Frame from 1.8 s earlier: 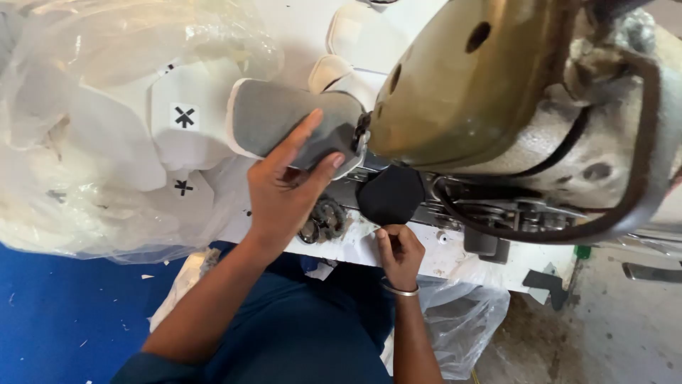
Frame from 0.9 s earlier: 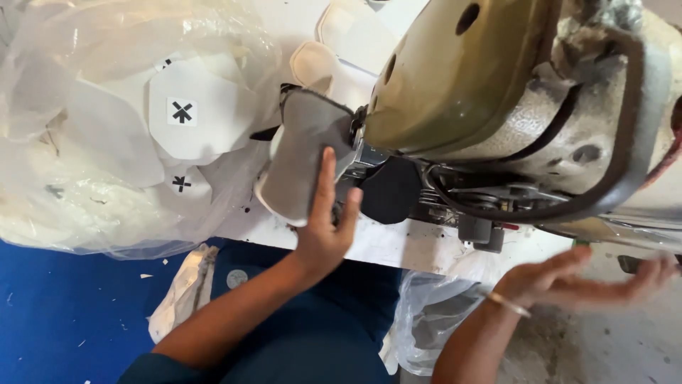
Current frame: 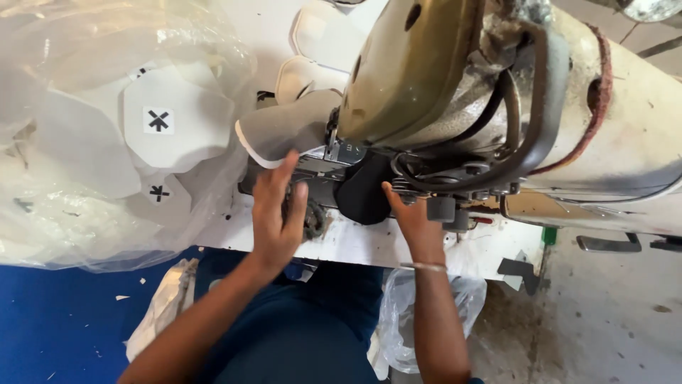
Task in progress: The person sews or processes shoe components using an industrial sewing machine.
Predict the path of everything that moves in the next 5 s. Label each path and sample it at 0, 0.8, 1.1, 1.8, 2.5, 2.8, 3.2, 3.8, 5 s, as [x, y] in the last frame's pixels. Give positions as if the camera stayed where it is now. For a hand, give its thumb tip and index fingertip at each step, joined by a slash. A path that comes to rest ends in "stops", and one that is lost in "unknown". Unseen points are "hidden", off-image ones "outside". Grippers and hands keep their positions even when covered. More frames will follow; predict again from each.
grey fabric shoe panel: [364, 193] [347, 269] [354, 272] [295, 277] [279, 274] [278, 277] [284, 253] [277, 144] [254, 130]
white foam shoe panel: [179, 117] [168, 113] [174, 113] [298, 260] [280, 262] [280, 265] [286, 240] [278, 148] [258, 133]
left hand: [303, 188]/[294, 157] [185, 121]/[177, 65] [169, 140]/[163, 134] [294, 275]/[296, 246] [270, 275]/[276, 244] [266, 275]/[269, 238] [304, 279]/[308, 256] [293, 186]/[295, 138] [292, 169]/[283, 121]
right hand: [390, 188]/[415, 178] [376, 257]/[380, 246] [371, 269]/[370, 258] [320, 269]/[322, 262] [322, 290]/[332, 290] [322, 295]/[330, 272] [332, 272]/[346, 246] [341, 192]/[348, 171] [347, 233]/[352, 232]

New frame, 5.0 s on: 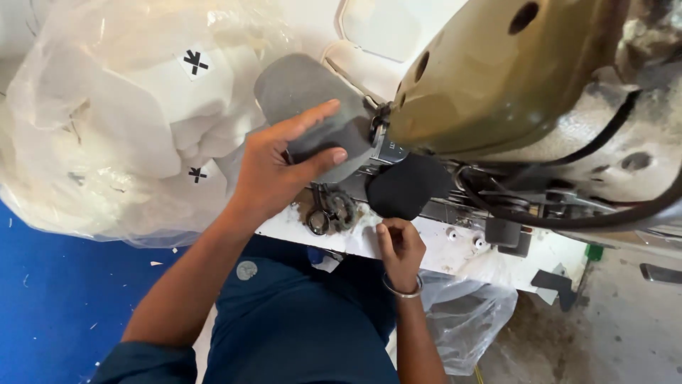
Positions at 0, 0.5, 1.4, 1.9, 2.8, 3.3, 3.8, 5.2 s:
grey fabric shoe panel: [315, 117] [331, 129] [314, 130] [344, 135] [342, 118] stops
white foam shoe panel: [317, 121] [334, 132] [315, 134] [343, 138] [338, 135] stops
grey fabric shoe panel: hidden hidden [405, 192] [405, 192] [425, 240] [428, 284] [352, 213] [324, 328]
grey fabric shoe panel: hidden hidden hidden hidden [411, 223] [406, 249] [426, 182] [402, 210]
left hand: [341, 158]/[337, 109] [349, 162]/[346, 123] [353, 174]/[339, 135] [392, 185]/[365, 133] [379, 252]/[380, 235] [379, 251]/[379, 244] [317, 199]/[318, 193] [297, 244]/[313, 226]
right hand: [382, 227]/[387, 226] [383, 225]/[388, 228] [538, 258]/[576, 272] [616, 248]/[672, 274] [394, 234]/[415, 219] [383, 277]/[396, 252] [448, 178]/[451, 173] [361, 273]/[360, 249]

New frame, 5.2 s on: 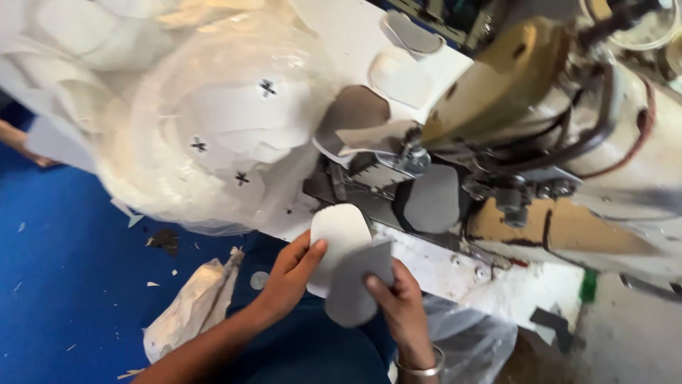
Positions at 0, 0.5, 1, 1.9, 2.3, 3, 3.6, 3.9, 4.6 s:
grey fabric shoe panel: [358, 284] [353, 257] [353, 253] [350, 251] [352, 255] [385, 156] [392, 124] [381, 125] [361, 139]
white foam shoe panel: [338, 245] [345, 253] [343, 251] [342, 250] [344, 254] [372, 162] [385, 130] [377, 131] [357, 144]
left hand: [321, 242]/[333, 232] [339, 253]/[346, 242] [333, 254]/[341, 241] [333, 256]/[334, 235] [331, 262]/[309, 214] [384, 189]/[386, 155] [373, 168]/[396, 137] [366, 162]/[394, 131] [371, 182]/[369, 142]
right hand: [369, 278]/[368, 258] [362, 281]/[364, 276] [372, 286]/[380, 283] [366, 291]/[371, 269] [372, 289]/[369, 275] [400, 203]/[407, 180] [562, 282]/[613, 305] [526, 281]/[558, 294] [388, 238]/[408, 227]

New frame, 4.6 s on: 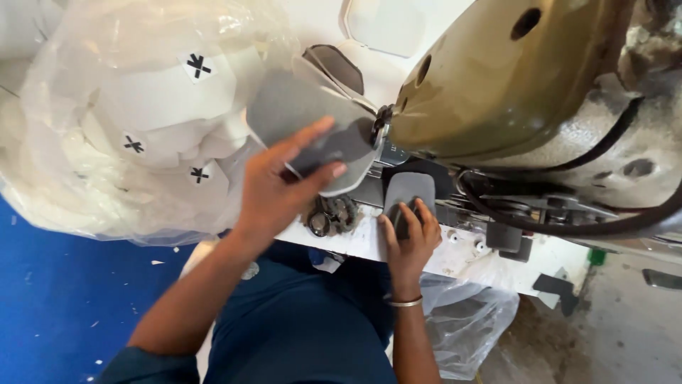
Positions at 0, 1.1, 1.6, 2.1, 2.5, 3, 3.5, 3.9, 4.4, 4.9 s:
grey shoe panel with white backing: [337, 67] [337, 67] [337, 67] [337, 67] [335, 55] [330, 45] stops
grey fabric shoe panel: [339, 121] [339, 121] [339, 121] [339, 121] [349, 39] stops
grey fabric shoe panel: [312, 130] [324, 134] [339, 140] [341, 117] stops
white foam shoe panel: [312, 133] [327, 138] [339, 142] [342, 124] stops
grey fabric shoe panel: [409, 205] [416, 209] [416, 209] [416, 209] [410, 218] [390, 253] [390, 274] [338, 283] [331, 277] [334, 279]
white foam shoe panel: hidden hidden hidden hidden [204, 87] [203, 81] [264, 173] [326, 242] [328, 244] [330, 247]
left hand: [341, 176]/[331, 125] [363, 181]/[351, 143] [388, 192]/[361, 141] [311, 132]/[304, 106] [336, 145]/[340, 112] [185, 103]/[127, 74] [248, 195]/[242, 173] [314, 244]/[325, 229] [316, 244]/[308, 233] [316, 248]/[309, 234]
right hand: [381, 219]/[403, 206] [565, 269]/[634, 317] [617, 238]/outside [608, 260]/[645, 264] [412, 221]/[440, 206] [406, 246]/[412, 240] [415, 266]/[415, 248] [355, 269]/[354, 262] [368, 275]/[370, 273] [366, 283]/[380, 263]

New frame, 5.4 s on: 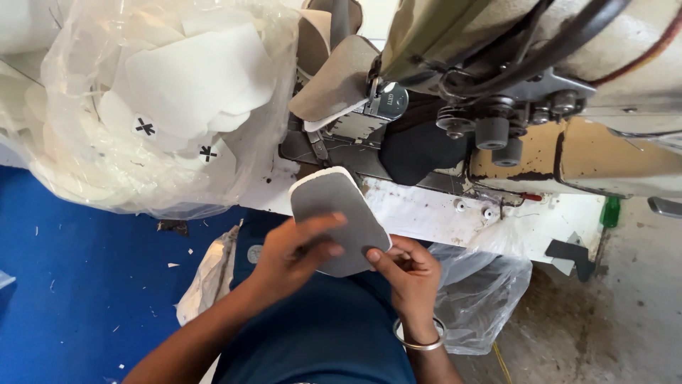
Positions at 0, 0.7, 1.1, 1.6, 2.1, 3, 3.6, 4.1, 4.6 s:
grey fabric shoe panel: [338, 223] [339, 91] [338, 60] [335, 55] [338, 47] [360, 40] [363, 30] [362, 23] [370, 5]
white foam shoe panel: [336, 218] [331, 106] [332, 81] [334, 73] [340, 65] [355, 56] [355, 36] [353, 25] [364, 14]
left hand: [331, 244]/[326, 202] [345, 139]/[348, 97] [336, 121]/[352, 78] [334, 115]/[358, 70] [335, 105]/[363, 61] [365, 89]/[384, 49] [362, 65]/[378, 31] [363, 58]/[381, 16] [365, 33]/outside
right hand: [375, 254]/[380, 237] [375, 149]/[382, 130] [599, 210]/[649, 222] [611, 193]/[655, 209] outside [405, 110]/[387, 99] [379, 44]/[387, 39] [398, 41]/[404, 19] [388, 38]/[400, 10]

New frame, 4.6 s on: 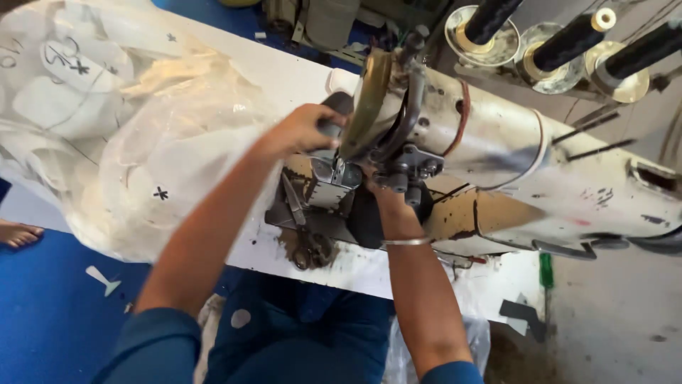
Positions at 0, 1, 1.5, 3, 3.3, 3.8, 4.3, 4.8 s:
grey fabric shoe panel: [331, 126] [315, 164] [316, 160] [293, 179] [296, 171] [292, 189] [300, 194] [303, 171]
white foam shoe panel: [331, 128] [315, 166] [316, 162] [293, 181] [296, 173] [291, 190] [299, 196] [302, 172]
left hand: [331, 140]/[340, 115] [320, 187]/[330, 155] [319, 182]/[330, 161] [309, 200]/[304, 174] [319, 191]/[310, 166] [312, 209]/[301, 188] [334, 227]/[316, 197] [326, 196]/[315, 169]
right hand: [350, 141]/[357, 124] [367, 181]/[363, 169] [366, 180]/[365, 171] [346, 260]/[352, 264] [345, 261]/[352, 265] [346, 262]/[351, 266] [509, 244]/[546, 254] [495, 253]/[520, 260]

